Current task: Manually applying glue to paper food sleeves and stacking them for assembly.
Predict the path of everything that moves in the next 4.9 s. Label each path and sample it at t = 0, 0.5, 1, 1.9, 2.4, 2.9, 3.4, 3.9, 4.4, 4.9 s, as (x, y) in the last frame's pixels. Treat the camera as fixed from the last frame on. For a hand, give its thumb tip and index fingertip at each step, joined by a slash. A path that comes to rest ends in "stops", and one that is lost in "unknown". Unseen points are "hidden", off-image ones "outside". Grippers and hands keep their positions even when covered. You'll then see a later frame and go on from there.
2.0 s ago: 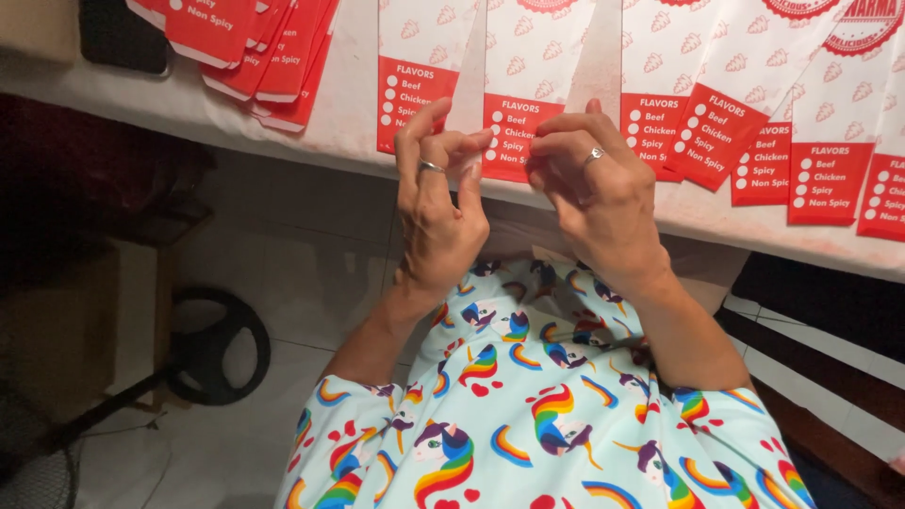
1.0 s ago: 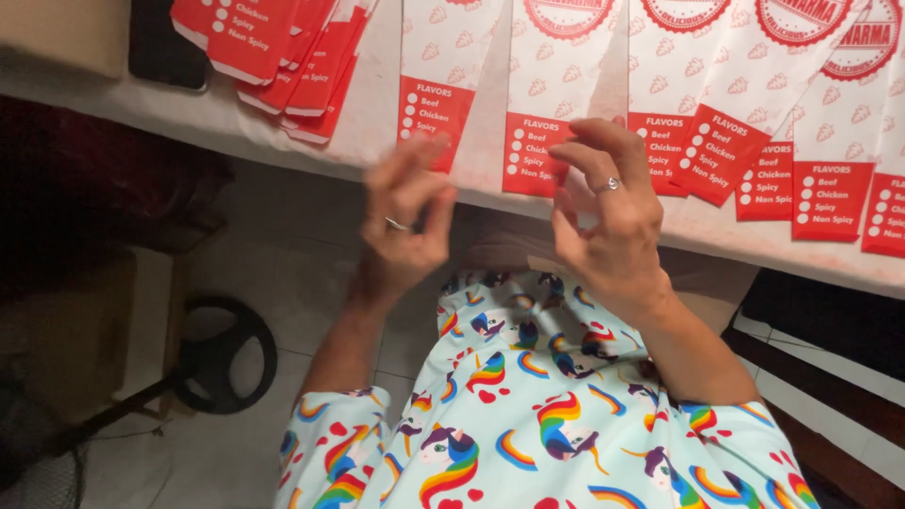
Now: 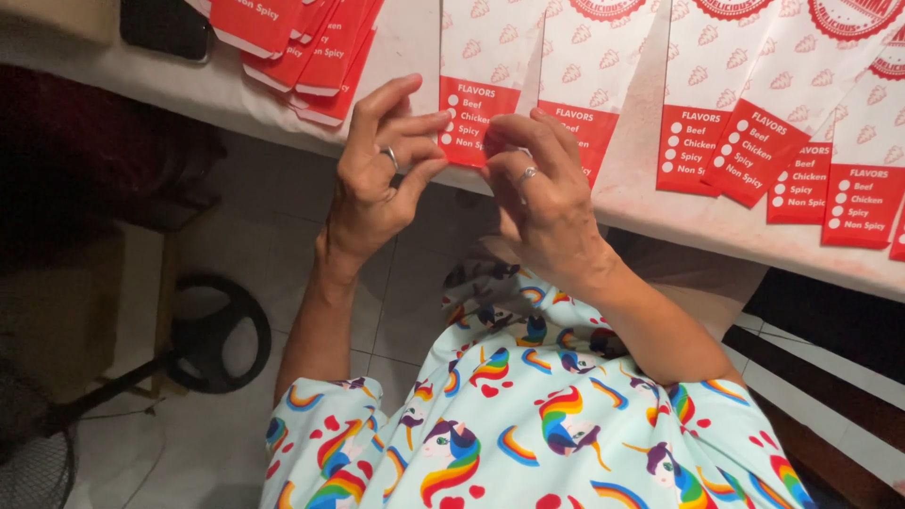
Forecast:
red and white paper sleeve: (588, 78) (588, 78) (588, 78) (588, 78) (634, 43) (765, 77) stops
red and white paper sleeve: (485, 68) (484, 74) (486, 69) (503, 38) (562, 16) (728, 64) stops
left hand: (446, 157)/(442, 152) (445, 151)/(437, 121) (454, 151)/(416, 120) (434, 139)/(418, 118) (572, 118)/(518, 30) (740, 252)/(745, 220) (642, 216)/(671, 226) (582, 219)/(577, 213) (618, 204)/(635, 209) (629, 120)/(598, 58)
right hand: (494, 162)/(495, 171) (469, 150)/(493, 147) (496, 153)/(504, 152) (492, 161)/(508, 145) (786, 211)/(865, 177) (740, 267)/(760, 252) (773, 275)/(769, 250) (899, 299)/(887, 280) outside outside

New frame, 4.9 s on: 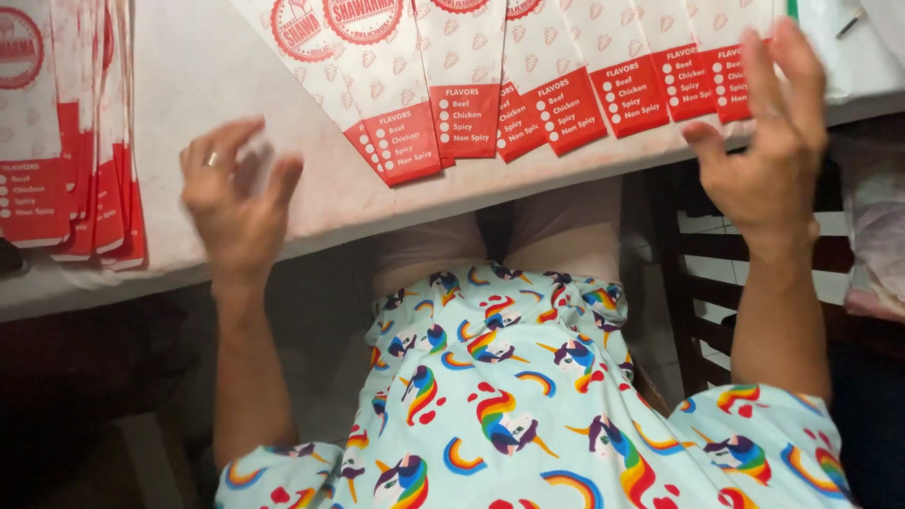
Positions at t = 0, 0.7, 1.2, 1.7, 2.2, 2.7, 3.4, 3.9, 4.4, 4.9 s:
red and white paper sleeve: (382, 71) (463, 91) hidden hidden hidden hidden hidden hidden hidden hidden
bunch of red and white paper sleeves: (544, 54) (533, 73) (528, 71) (542, 73) (580, 6) outside outside outside (541, 30) (550, 48)
left hand: (297, 159)/(261, 128) (462, 74)/(399, 24) (491, 64)/(461, 27) (505, 74)/(476, 39) outside/(476, 1) outside outside outside (449, 28)/outside outside
right hand: (700, 125)/(750, 38) (593, 42)/outside (538, 57)/(576, 2) (536, 57)/(561, 37) (575, 12)/outside outside outside outside (683, 4)/outside outside

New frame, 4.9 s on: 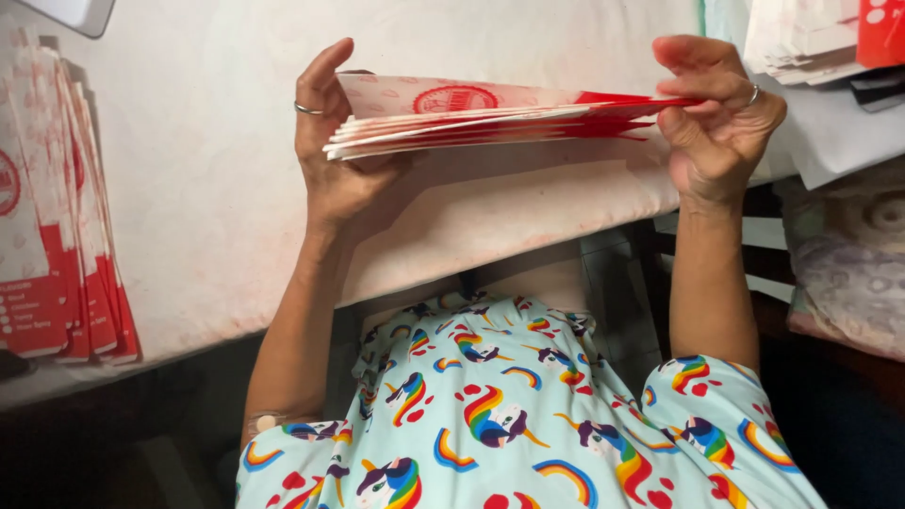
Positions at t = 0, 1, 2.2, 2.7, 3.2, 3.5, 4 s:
bunch of red and white paper sleeves: (495, 116) (516, 114) (512, 128) stops
left hand: (433, 136)/(349, 44) (452, 135)/(374, 41) (436, 138)/(383, 55) (440, 140)/(380, 46) (452, 144)/(382, 45) stops
right hand: (659, 115)/(668, 88) (748, 114)/(721, 48) (634, 143)/(655, 118) (643, 147)/(654, 112) (651, 111)/(681, 82) (667, 126)/(667, 110) (637, 135)/(648, 124)

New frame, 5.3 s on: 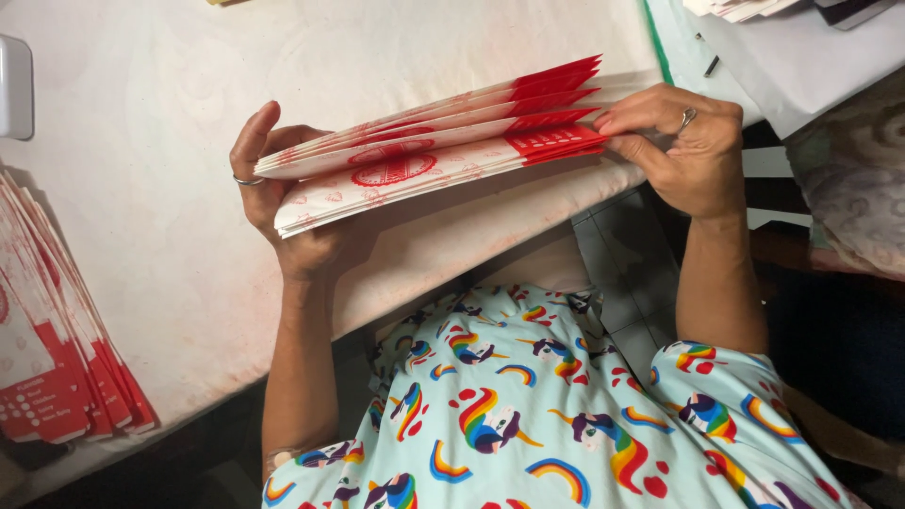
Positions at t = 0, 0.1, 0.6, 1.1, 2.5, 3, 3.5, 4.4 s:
bunch of red and white paper sleeves: (438, 144) (438, 143) (437, 143) (436, 142) (436, 140) (440, 153) (444, 148) (474, 294)
left hand: (371, 171)/(273, 109) (369, 175)/(272, 109) (370, 179)/(271, 106) (384, 174)/(270, 105) (370, 173)/(274, 107) (359, 170)/(282, 114) (362, 165)/(294, 113) (410, 461)/(271, 337)
right hand: (599, 126)/(606, 128) (604, 125)/(610, 128) (608, 142)/(625, 131) (607, 143)/(596, 136) (580, 161)/(616, 116) (561, 136)/(590, 75) (577, 146)/(621, 40) (637, 328)/(671, 274)

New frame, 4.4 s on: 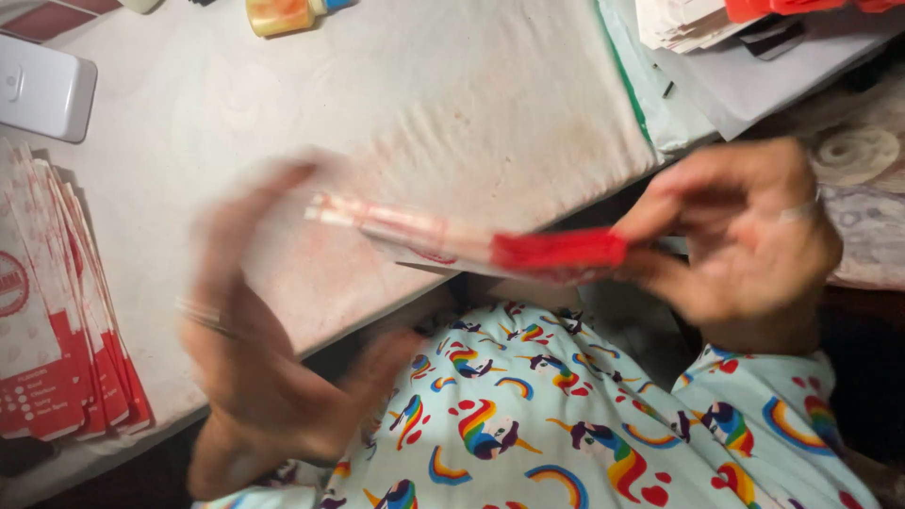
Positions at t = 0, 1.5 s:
bunch of red and white paper sleeves: (474, 243) (567, 451)
left hand: (423, 332)/(324, 202) (491, 439)/(551, 431)
right hand: (611, 264)/(635, 216) (619, 439)/(561, 417)

